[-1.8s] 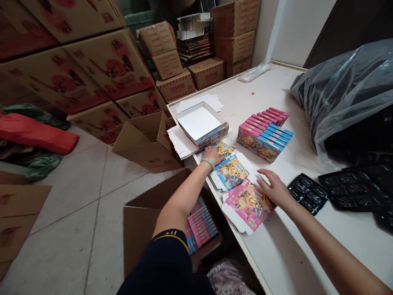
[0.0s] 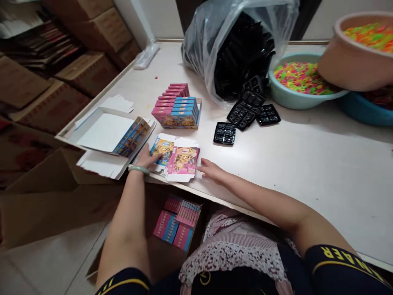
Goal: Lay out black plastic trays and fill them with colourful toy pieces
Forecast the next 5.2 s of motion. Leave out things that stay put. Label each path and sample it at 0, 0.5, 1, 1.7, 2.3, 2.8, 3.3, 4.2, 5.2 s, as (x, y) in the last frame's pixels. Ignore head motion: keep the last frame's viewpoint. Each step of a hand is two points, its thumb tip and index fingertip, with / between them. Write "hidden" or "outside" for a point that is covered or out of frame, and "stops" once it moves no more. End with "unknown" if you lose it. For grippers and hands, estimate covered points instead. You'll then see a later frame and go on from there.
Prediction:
stack of flat blue cartons: (162, 152) (173, 142) stops
black plastic tray: (224, 134) (226, 125) (255, 135) (348, 179) (392, 176) outside outside hidden outside
left hand: (165, 152)/(156, 144) (247, 137)/(238, 123) (256, 143)/(261, 127) (353, 171)/(340, 153) (381, 188)/(392, 173) (359, 151)/(359, 140) outside unknown

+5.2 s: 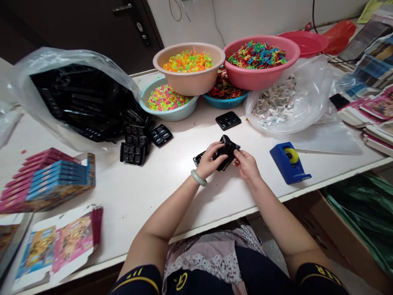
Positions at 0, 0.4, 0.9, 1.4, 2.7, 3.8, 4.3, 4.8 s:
black plastic tray: (225, 152) (215, 150) (234, 160) (209, 164) (237, 192) (244, 203) (218, 186) (231, 178)
black plastic tray: hidden hidden hidden (251, 168) (248, 161) stops
black plastic tray: hidden hidden hidden hidden hidden hidden (250, 215) (252, 198)
left hand: (225, 156)/(225, 146) (218, 160)/(217, 148) (238, 175)/(239, 161) (210, 166)/(210, 156) (242, 204)/(243, 189) (247, 211)/(245, 200) (218, 184)/(217, 178) (233, 176)/(231, 173)
right hand: (234, 150)/(236, 155) (245, 153)/(248, 154) (241, 166)/(241, 167) (260, 168)/(262, 172) (265, 206)/(266, 200) (251, 206)/(253, 206) (265, 225)/(263, 226) (255, 225)/(250, 215)

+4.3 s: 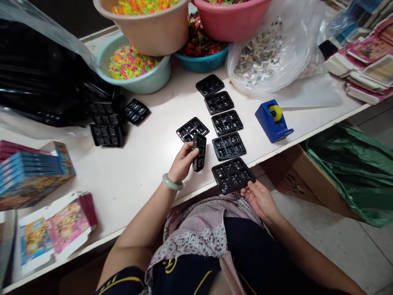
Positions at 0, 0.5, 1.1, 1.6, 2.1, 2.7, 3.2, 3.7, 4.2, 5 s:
blue tape dispenser: (273, 120) (273, 120) (273, 120) (273, 120) (273, 120) (273, 120) (271, 115) (281, 121) stops
black plastic tray: (199, 152) (212, 144) (222, 127) (184, 96) (195, 86) (190, 87) (198, 87) (193, 81) (187, 81) (178, 98)
black plastic tray: (219, 102) (219, 102) (219, 102) (219, 102) (219, 102) (219, 102) (219, 102) (217, 79) (218, 83) (218, 93)
black plastic tray: (227, 123) (227, 123) (227, 123) (227, 123) (226, 105) (230, 105) (233, 110) stops
black plastic tray: (229, 147) (229, 147) (229, 147) (239, 120) (238, 125) stops
black plastic tray: (233, 175) (235, 160) (250, 144) (255, 142) (249, 144) stops
left hand: (198, 150)/(197, 146) (212, 140)/(211, 139) (222, 125)/(221, 124) (185, 85)/(182, 92) (194, 74)/(193, 81) (188, 76)/(186, 83) (198, 80)/(196, 84) (195, 74)/(192, 76) (186, 77)/(186, 77) (182, 109)/(182, 104)
right hand: (247, 180)/(246, 182) (238, 183)/(234, 176) (256, 154)/(247, 150) (238, 139)/(232, 134) (213, 125)/(212, 114) (221, 118)/(217, 111) (270, 119)/(282, 99) (209, 100)/(207, 90) (205, 98)/(203, 89) (177, 101)/(185, 107)

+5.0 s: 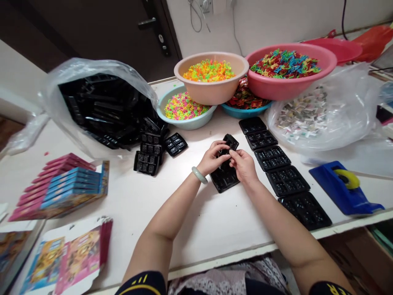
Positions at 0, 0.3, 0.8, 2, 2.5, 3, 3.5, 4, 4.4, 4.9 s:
black plastic tray: (228, 146) (225, 151) (223, 159) (224, 162) (230, 169) (211, 163) (249, 172) (203, 161) (226, 181) (241, 176)
black plastic tray: hidden hidden (230, 168) (230, 135) stops
black plastic tray: hidden hidden hidden hidden hidden (245, 175) (217, 166) (217, 166) (217, 166) (218, 160)
black plastic tray: hidden hidden hidden hidden hidden hidden hidden (249, 173) (236, 147) (236, 147)
left hand: (230, 156)/(230, 150) (227, 164)/(226, 154) (215, 167)/(215, 159) (226, 177)/(226, 164) (233, 184)/(233, 175) (211, 169)/(212, 161) (253, 188)/(254, 173) (203, 169)/(202, 160) (229, 200)/(229, 186) (219, 170)/(219, 164)
right hand: (230, 150)/(233, 155) (225, 155)/(227, 158) (233, 165)/(237, 170) (229, 171)/(230, 167) (232, 178)/(238, 181) (248, 174)/(255, 175) (249, 178)/(256, 182) (265, 175)/(267, 180) (241, 153)/(246, 155) (240, 189)/(236, 183)

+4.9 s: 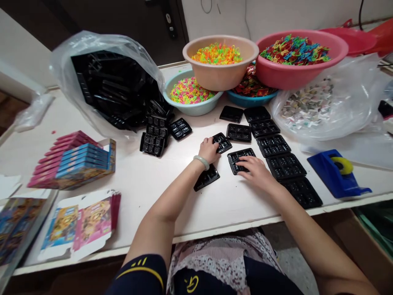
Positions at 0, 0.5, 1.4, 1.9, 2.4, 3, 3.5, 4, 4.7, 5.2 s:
black plastic tray: (242, 161) (241, 150) (241, 150) (241, 150) (240, 146) (245, 147) stops
black plastic tray: (207, 177) (207, 177) (207, 177) (207, 177) (207, 171) (221, 183) (235, 193) (264, 195) (273, 187) (269, 192)
black plastic tray: (221, 143) (213, 140) (252, 169) (252, 165) (249, 168) (258, 169) (258, 169) (258, 169) (252, 162) (259, 168)
black plastic tray: (239, 133) (238, 132) (235, 129) (238, 128) (238, 128) (238, 128) (238, 128) (238, 128) (239, 124) (243, 125)
left hand: (222, 153)/(221, 148) (203, 144)/(204, 143) (250, 183)/(251, 178) (252, 180)/(252, 172) (211, 180)/(212, 168) (225, 195)/(224, 183) (239, 210)/(237, 194) (256, 184)/(256, 178) (235, 123)/(231, 120) (238, 123)/(235, 121)
right hand: (240, 170)/(237, 165) (238, 144)/(235, 139) (240, 127)/(233, 123) (240, 120)/(234, 119) (236, 168)/(230, 157) (226, 190)/(226, 187) (253, 207)/(253, 202) (266, 210)/(259, 202) (239, 191)/(238, 173) (243, 185)/(241, 172)

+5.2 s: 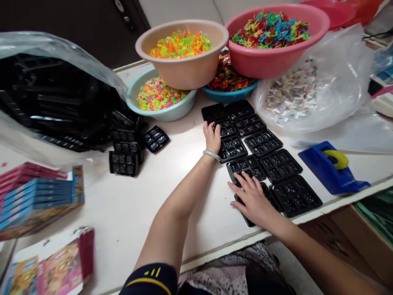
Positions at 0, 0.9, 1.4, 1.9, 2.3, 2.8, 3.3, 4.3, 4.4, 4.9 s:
black plastic tray: (261, 203) (244, 233) stops
black plastic tray: (223, 129) (215, 140) stops
small stack of black plastic trays: (156, 139) (171, 161) (181, 177) (177, 172) (175, 166) (175, 173) (176, 182) (161, 186) (163, 185) (175, 185)
left hand: (218, 126)/(216, 124) (144, 173)/(158, 165) (181, 199)/(177, 191) (180, 186)/(176, 176) (176, 182)/(174, 172) (176, 186)/(173, 179) (172, 199)/(171, 191) (138, 202)/(143, 188) (145, 202)/(147, 188) (179, 211)/(174, 198)
right hand: (232, 199)/(228, 183) (173, 171)/(179, 166) (171, 190)/(186, 180) (170, 183)/(179, 177) (168, 176)/(177, 173) (165, 184)/(174, 180) (164, 197)/(177, 194) (192, 147)/(197, 150) (193, 147)/(197, 149) (169, 208)/(178, 206)

